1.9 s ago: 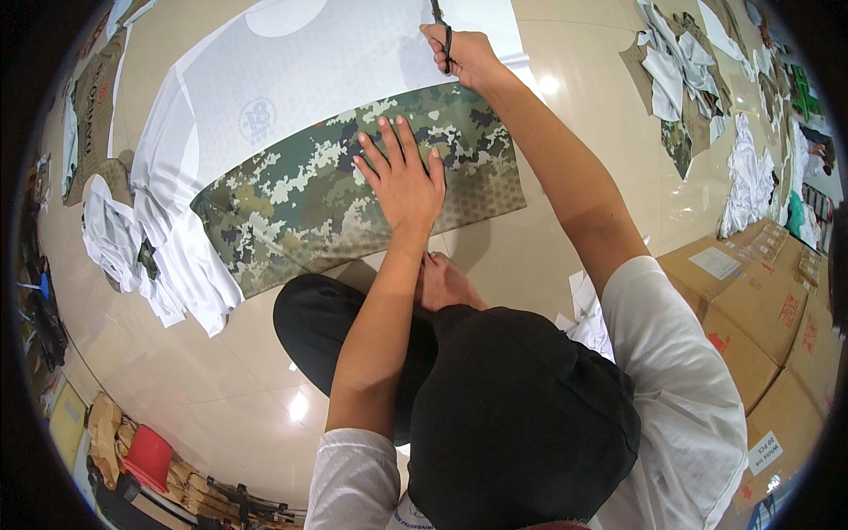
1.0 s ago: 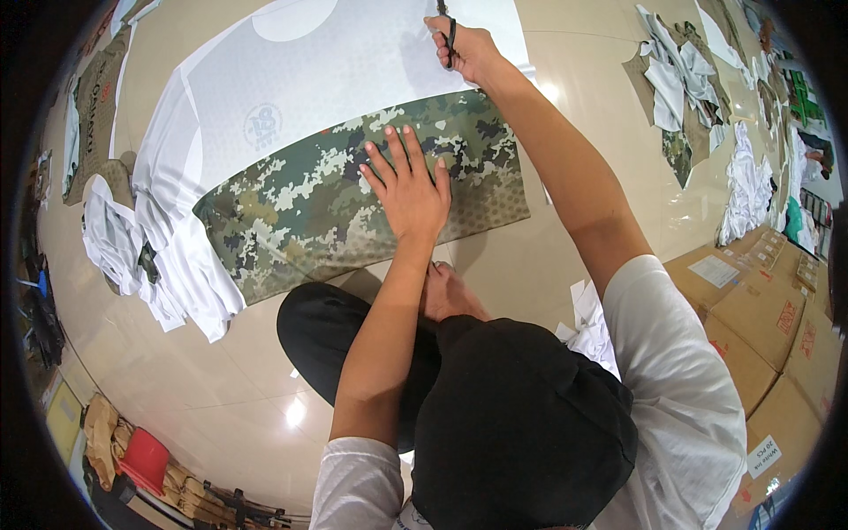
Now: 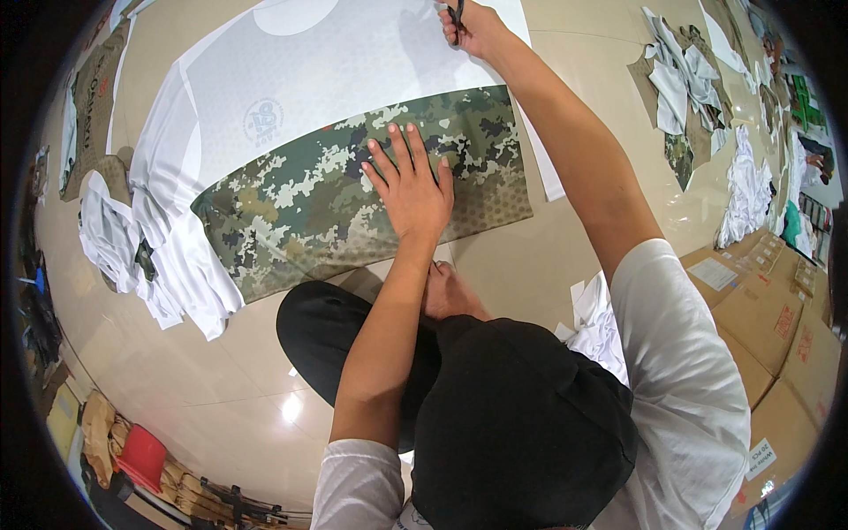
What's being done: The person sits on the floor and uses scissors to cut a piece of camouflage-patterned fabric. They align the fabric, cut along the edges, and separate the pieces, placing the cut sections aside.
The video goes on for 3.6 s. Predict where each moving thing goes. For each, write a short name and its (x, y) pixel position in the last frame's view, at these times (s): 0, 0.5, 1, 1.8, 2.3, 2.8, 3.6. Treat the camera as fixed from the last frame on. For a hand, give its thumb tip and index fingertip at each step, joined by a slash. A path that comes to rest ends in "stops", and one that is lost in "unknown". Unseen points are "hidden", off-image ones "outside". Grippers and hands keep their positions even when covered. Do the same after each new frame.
black scissors: (458, 11) (467, 11) (462, 6) (528, 58) (563, 94) (568, 310) (560, 310)
camouflage and white fabric sheet: (341, 131) (341, 131) (341, 131) (341, 131) (341, 131) (341, 131) (319, 128)
white fabric strip: (541, 152) (541, 152) (541, 152) (541, 152) (559, 147) (577, 298) (576, 297)
right hand: outside/(446, 9) (440, 0)/(454, 15) outside outside (551, 117)/(572, 116) (559, 325)/(570, 325) (555, 335)/(570, 325)

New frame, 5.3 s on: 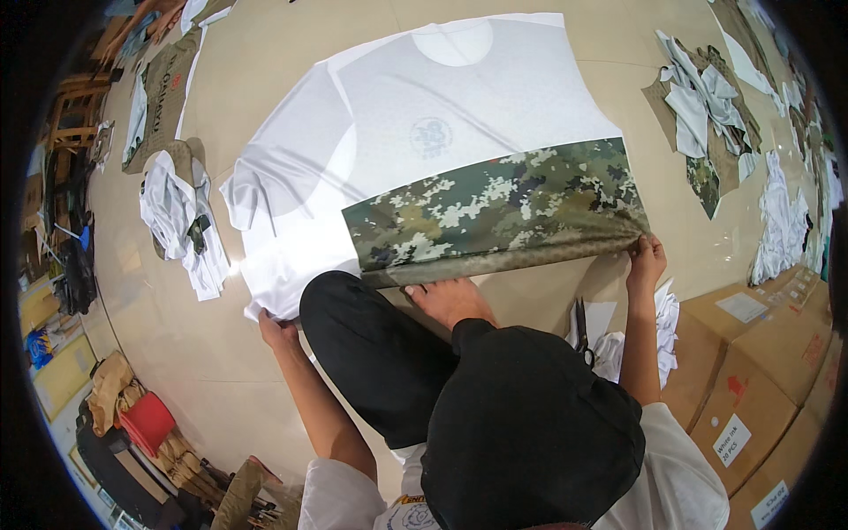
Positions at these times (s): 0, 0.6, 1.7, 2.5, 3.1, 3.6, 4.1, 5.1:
camouflage and white fabric sheet: (431, 179) (425, 133) (407, 69) (457, 115) (455, 121) (460, 128) (458, 122) (462, 118)
left hand: (260, 303)/(268, 295) (192, 197)/(199, 191) (200, 196)/(208, 199) (312, 287)/(312, 284) (317, 203)/(308, 191) (329, 201)/(319, 194) stops
right hand: (640, 234)/(640, 231) (675, 79)/(668, 83) (705, 58)/(698, 56) (682, 144)/(684, 151) (655, 104)/(646, 78) (694, 166)/(695, 157) (584, 83)/(579, 70) (602, 92)/(601, 88)

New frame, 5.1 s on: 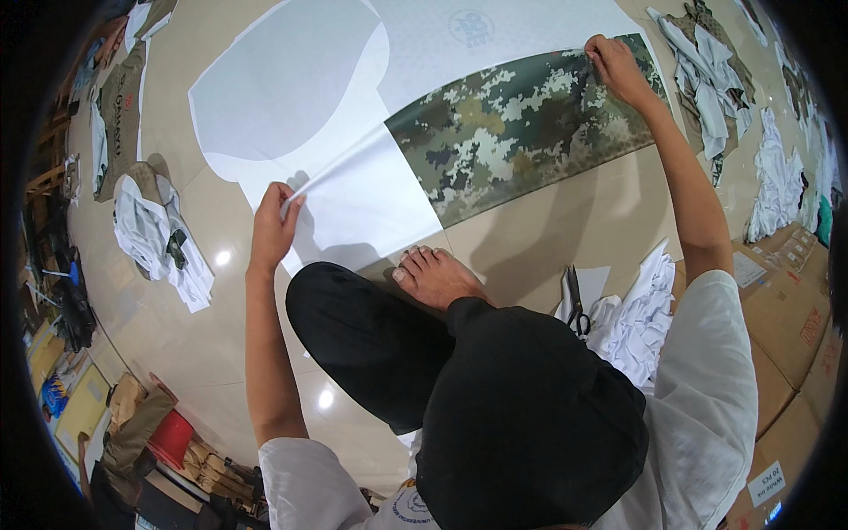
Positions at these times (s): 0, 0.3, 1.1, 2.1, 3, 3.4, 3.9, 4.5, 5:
camouflage and white fabric sheet: (437, 95) (440, 89) (439, 89) (437, 88) (441, 80) (439, 81) (443, 79) (435, 82) (442, 88)
left hand: (303, 193)/(290, 190) (300, 173)/(285, 163) (288, 169)/(277, 158) (393, 165)/(378, 122) stops
right hand: (590, 52)/(590, 47) (589, 51)/(588, 46) (587, 48)/(586, 42) (639, 71)/(648, 62) (652, 66)/(656, 71) (651, 66)/(659, 67) (666, 74)/(671, 72) (651, 80)/(661, 91) (659, 72)/(681, 78)

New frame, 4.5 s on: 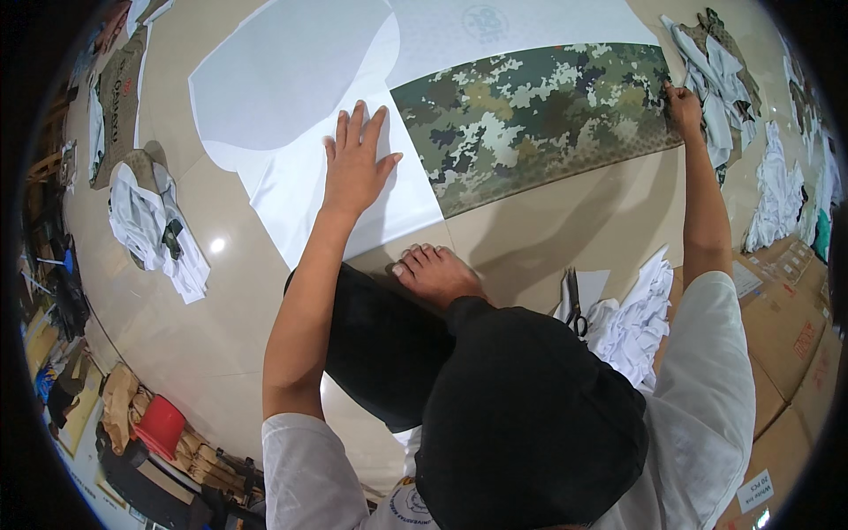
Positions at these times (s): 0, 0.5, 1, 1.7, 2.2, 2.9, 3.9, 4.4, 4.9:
black scissors: (575, 306) (575, 306) (575, 306) (556, 284) (562, 303) (564, 298) (552, 289) (589, 269) (510, 264)
white fabric strip: (591, 288) (591, 288) (591, 288) (591, 288) (591, 288) (591, 288) (526, 288) (542, 358) (570, 335)
left hand: (397, 155)/(383, 109) (413, 156)/(399, 110) (401, 141)/(369, 106) (392, 141)/(360, 108) (386, 135)/(351, 104) (381, 139)/(345, 108) (372, 147)/(335, 117) (544, 327)/(552, 329) (377, 166)/(363, 146)
right hand: (664, 82)/(673, 93) (672, 73)/(694, 80) (476, 158)/(494, 114) (542, 292)/(552, 281) (545, 338)/(557, 331) (553, 335)/(565, 325) (533, 323)/(548, 323) (554, 314)/(565, 300) (497, 303)/(511, 311)

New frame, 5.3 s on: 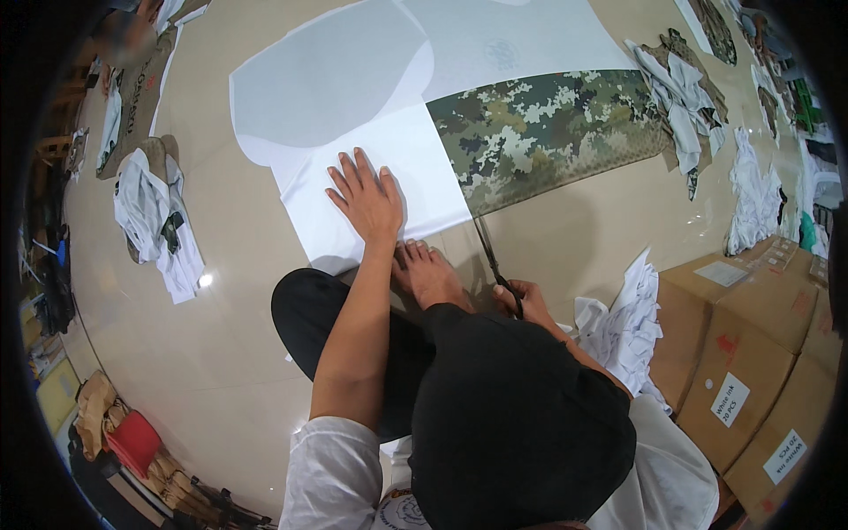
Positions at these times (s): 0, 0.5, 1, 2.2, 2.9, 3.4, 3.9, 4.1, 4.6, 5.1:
black scissors: (494, 264) (489, 251) (488, 250) (488, 251) (485, 242) (484, 236) (484, 235) (483, 234) (482, 232) (479, 221)
right hand: (494, 287)/(499, 301) (488, 274)/(493, 287) (485, 272)/(495, 286) (486, 278)/(500, 290) (484, 266)/(494, 281) (481, 259)/(492, 272) (481, 260)/(492, 273) (481, 260)/(495, 274) (480, 259)/(492, 272) (476, 244)/(486, 258)

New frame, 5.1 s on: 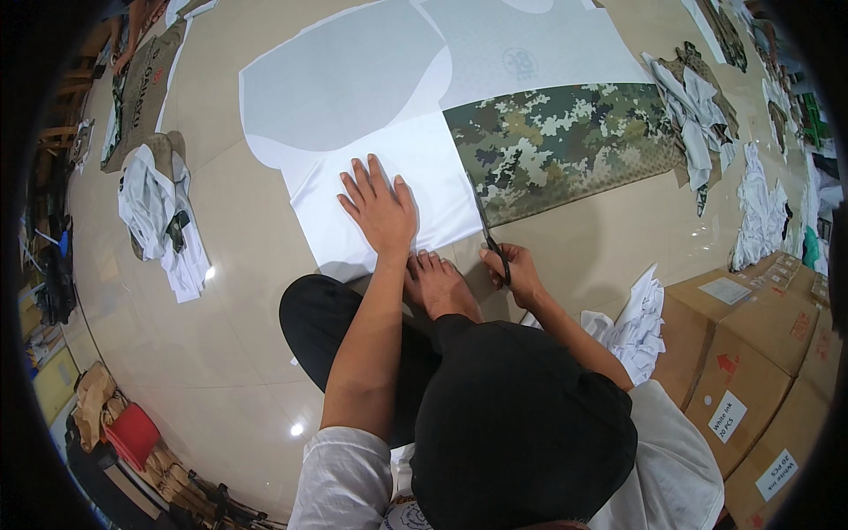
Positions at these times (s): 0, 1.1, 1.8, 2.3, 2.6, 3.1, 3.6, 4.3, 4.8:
black scissors: (485, 228) (483, 218) (480, 214) (481, 214) (477, 196) (476, 196) (476, 193) (472, 176) (473, 178)
right hand: (482, 251)/(491, 265) (482, 241)/(493, 255) (477, 235)/(487, 246) (477, 235)/(488, 248) (474, 218)/(487, 234) (472, 219)/(485, 232) (472, 217)/(486, 232) (467, 198)/(479, 212) (466, 201)/(481, 214)

